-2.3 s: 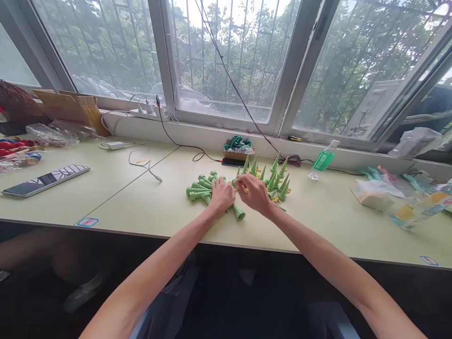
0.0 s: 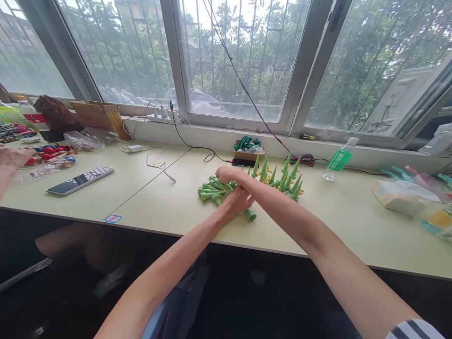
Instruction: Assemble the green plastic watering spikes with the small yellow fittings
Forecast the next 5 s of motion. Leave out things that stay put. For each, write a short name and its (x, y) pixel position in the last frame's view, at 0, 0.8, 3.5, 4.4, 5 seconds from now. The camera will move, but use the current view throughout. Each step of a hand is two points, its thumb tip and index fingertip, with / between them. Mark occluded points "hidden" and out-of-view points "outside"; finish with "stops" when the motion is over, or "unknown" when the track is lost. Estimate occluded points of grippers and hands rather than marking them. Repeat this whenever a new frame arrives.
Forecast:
right hand: (224, 182)/(219, 182) (224, 186)/(231, 188) (238, 187)/(244, 195) (247, 199)/(252, 199) (252, 193)/(255, 195)

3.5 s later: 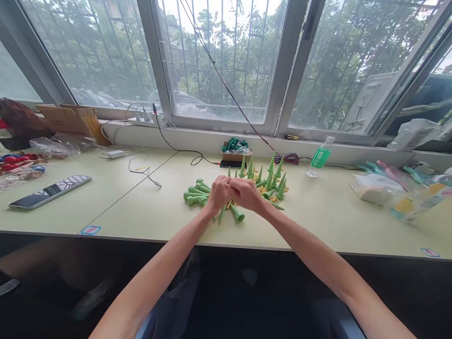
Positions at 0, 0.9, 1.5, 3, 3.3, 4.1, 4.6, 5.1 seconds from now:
green plastic watering spike: hidden (223, 214) (223, 215) (214, 216) stops
green plastic watering spike: hidden hidden hidden (241, 196) (241, 196) (236, 191) (234, 189) (242, 193)
right hand: (224, 189)/(232, 197) (236, 200)/(241, 201) (241, 195)/(244, 197) (249, 187)/(249, 188) (247, 188)/(245, 190) (239, 202)/(236, 203) (240, 199)/(240, 202) (248, 188)/(246, 190)

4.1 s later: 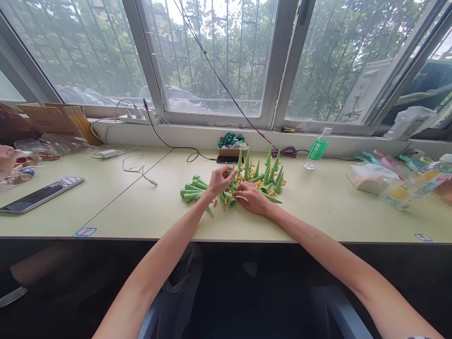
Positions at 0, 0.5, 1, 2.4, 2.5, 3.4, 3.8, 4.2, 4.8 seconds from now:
green plastic watering spike: (233, 186) (231, 184) (239, 187) (236, 184) (236, 184) (235, 184) (235, 185) (237, 184) (238, 178)
left hand: (239, 171)/(236, 174) (234, 166)/(235, 172) (243, 174)/(244, 173) (244, 176)/(242, 173) (244, 177)/(242, 174) (244, 178)/(242, 175) (245, 178)/(242, 174) (245, 178)/(243, 172) (248, 181)/(245, 170)
right hand: (237, 197)/(233, 199) (237, 194)/(238, 196) (245, 183)/(244, 185) (245, 184)/(244, 182) (245, 183)/(244, 182) (245, 183)/(244, 183) (246, 182)/(244, 185) (246, 183)/(244, 179) (246, 184)/(242, 179)

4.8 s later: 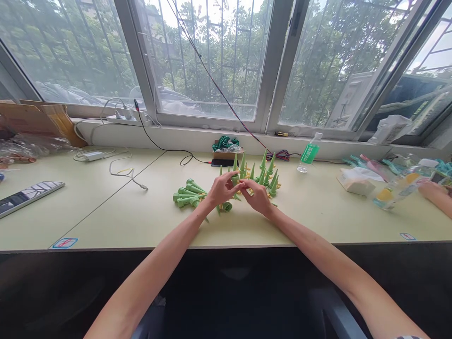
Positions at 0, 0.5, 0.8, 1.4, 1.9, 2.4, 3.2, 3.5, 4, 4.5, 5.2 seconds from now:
left hand: (243, 185)/(241, 174) (245, 187)/(241, 173) (245, 187)/(241, 174) (244, 188)/(241, 175) (244, 190)/(237, 183) stops
right hand: (241, 188)/(238, 183) (242, 188)/(239, 182) (242, 186)/(241, 183) (242, 188)/(243, 189) (242, 188)/(245, 192) (242, 189)/(246, 194) (241, 189)/(247, 195) (240, 188)/(243, 192) (238, 189)/(239, 185) (240, 188)/(238, 180) (242, 187)/(236, 179)

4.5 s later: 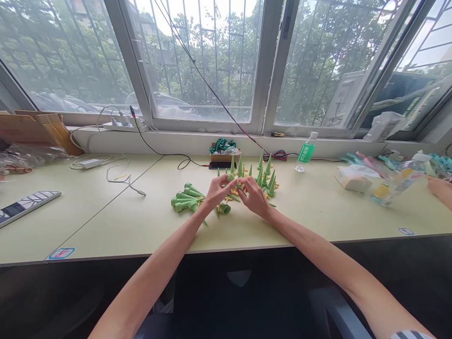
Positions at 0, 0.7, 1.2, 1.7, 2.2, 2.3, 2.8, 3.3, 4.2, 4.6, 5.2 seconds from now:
right hand: (238, 190)/(236, 182) (240, 188)/(234, 181) (240, 188)/(234, 183) (240, 189)/(234, 185) (239, 190)/(233, 189) (239, 190)/(234, 190) (238, 190)/(236, 189) (238, 189)/(237, 191) (239, 189)/(236, 193) (239, 188)/(236, 188) (238, 188)/(236, 184)

